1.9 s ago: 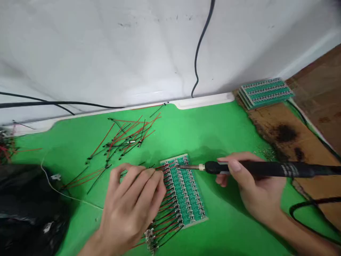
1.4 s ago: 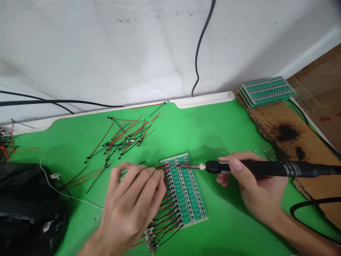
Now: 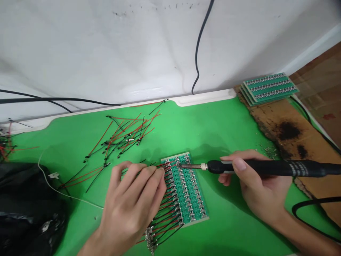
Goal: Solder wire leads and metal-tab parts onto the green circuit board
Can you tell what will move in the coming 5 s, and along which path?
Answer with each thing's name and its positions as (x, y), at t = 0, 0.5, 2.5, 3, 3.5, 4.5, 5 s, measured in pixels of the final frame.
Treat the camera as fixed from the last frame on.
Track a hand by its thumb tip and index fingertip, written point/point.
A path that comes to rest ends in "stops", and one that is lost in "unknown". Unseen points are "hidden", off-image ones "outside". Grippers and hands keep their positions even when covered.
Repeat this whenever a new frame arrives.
black soldering iron: (263, 168) (265, 168) hidden hidden (264, 213) (270, 206) (266, 207)

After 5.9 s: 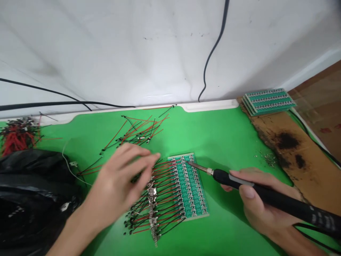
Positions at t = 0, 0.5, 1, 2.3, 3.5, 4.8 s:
black soldering iron: (265, 195) (262, 171) (275, 171) (269, 172) (262, 181) (262, 182)
red and black wire lead: (118, 158) (116, 158) (102, 144) (169, 144) (169, 167) (170, 167)
left hand: (146, 163)/(156, 158) (119, 158)/(112, 159) (103, 147)/(98, 136) (160, 145)/(165, 150) (165, 174)/(170, 172) (167, 173)/(169, 172)
right hand: (231, 182)/(229, 176) (235, 160)/(226, 164) (246, 161)/(235, 166) (240, 160)/(231, 165) (230, 173)/(226, 171) (230, 175)/(226, 170)

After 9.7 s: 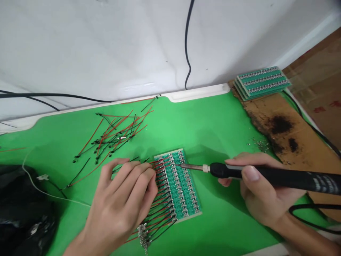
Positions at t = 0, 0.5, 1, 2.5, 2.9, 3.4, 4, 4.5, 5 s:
black soldering iron: (268, 176) (281, 175) (281, 180) (281, 170) (265, 155) (259, 170) (256, 167) stops
red and black wire lead: (158, 168) (147, 176) (147, 176) (147, 176) hidden hidden hidden hidden hidden
red and black wire lead: (69, 184) (69, 184) (89, 172) hidden (154, 176) (157, 173) stops
left hand: (153, 173)/(156, 176) (140, 174)/(145, 174) (96, 166)/(95, 169) unknown
right hand: (241, 166)/(227, 164) (246, 159)/(238, 165) (246, 165)/(238, 170) (247, 156)/(235, 163) (245, 149)/(229, 155) (223, 164)/(221, 165) (221, 162)/(218, 162) stops

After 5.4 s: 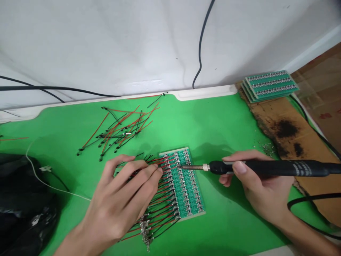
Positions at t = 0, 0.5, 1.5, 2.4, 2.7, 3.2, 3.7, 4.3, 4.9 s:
black soldering iron: (265, 168) (264, 168) (263, 168) (263, 168) (263, 168) (262, 169) (267, 171) (273, 171) (269, 163)
red and black wire lead: (164, 169) (164, 169) (163, 169) (164, 168) (164, 168) (164, 168) (164, 168) (154, 175) (154, 175)
left hand: (152, 179)/(160, 174) (153, 179)/(160, 173) (153, 178)/(159, 174) (153, 180)/(159, 174) (154, 179)/(160, 173) (153, 180)/(161, 173) (156, 177)/(163, 173) (125, 165)/(131, 163) (107, 149)/(103, 148)
right hand: (229, 162)/(225, 162) (229, 163)/(225, 163) (228, 163)/(225, 162) (228, 162)/(224, 161) (228, 163)/(225, 161) (229, 163)/(226, 162) (233, 164)/(230, 164) (240, 162)/(232, 166) (242, 157)/(229, 164)

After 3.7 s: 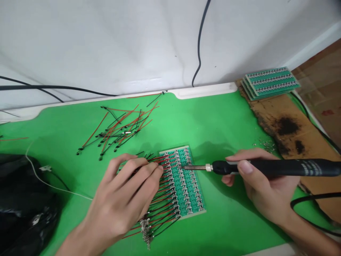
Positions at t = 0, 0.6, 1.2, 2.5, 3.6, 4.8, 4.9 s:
black soldering iron: (268, 168) (274, 168) (270, 161) (276, 160) (274, 158) (265, 163) (264, 163)
red and black wire lead: (164, 167) (154, 173) (154, 173) (154, 173) (154, 173) hidden hidden
red and black wire lead: hidden hidden (106, 145) hidden (103, 166) (157, 174) (158, 174)
left hand: (156, 176)/(163, 171) (124, 164)/(130, 162) (106, 148)/(103, 147) unknown
right hand: (233, 161)/(230, 162) (241, 159)/(232, 164) (242, 154)/(230, 162) (249, 153)/(233, 158) (247, 151)/(235, 157) (233, 156)/(227, 160) (232, 155)/(227, 161)

